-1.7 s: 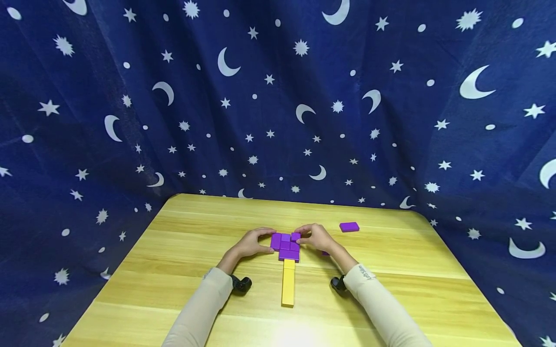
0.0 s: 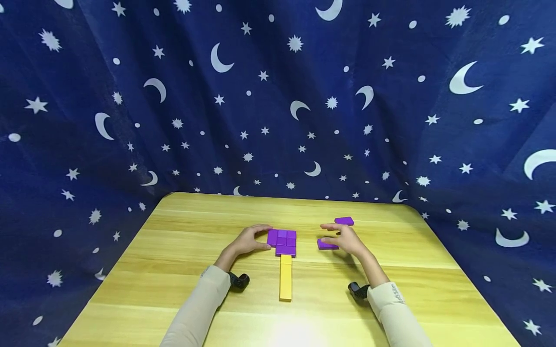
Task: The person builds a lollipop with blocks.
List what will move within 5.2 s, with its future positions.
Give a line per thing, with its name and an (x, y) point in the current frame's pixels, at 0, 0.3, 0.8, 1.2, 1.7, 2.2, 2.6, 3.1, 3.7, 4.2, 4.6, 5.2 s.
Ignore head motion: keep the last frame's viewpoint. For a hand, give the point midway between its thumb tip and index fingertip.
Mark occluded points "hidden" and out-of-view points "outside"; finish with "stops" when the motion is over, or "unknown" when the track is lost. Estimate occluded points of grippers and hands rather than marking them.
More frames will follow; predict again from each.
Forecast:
purple rectangular block: (328, 244) (328, 244) (321, 240) (318, 241) (319, 243) (306, 239) (303, 240) stops
purple rectangular block: (344, 221) (344, 221) (344, 221) (344, 221) (344, 221) (344, 221) (344, 221) (344, 221) (344, 221) (344, 221) (344, 221) (331, 227)
right hand: (327, 235) (334, 245) (328, 244) (324, 242) (325, 246) (312, 243) (308, 243) (307, 243) (307, 243) (335, 217) (352, 220) (341, 228)

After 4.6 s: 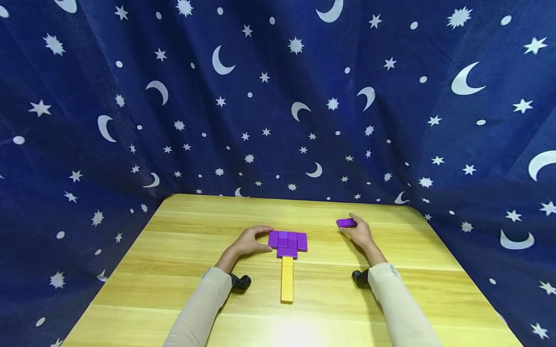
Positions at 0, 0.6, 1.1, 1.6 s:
purple rectangular block: (346, 223) (333, 229) (309, 227) (289, 225)
right hand: (354, 222) (342, 229) (317, 229) (298, 226)

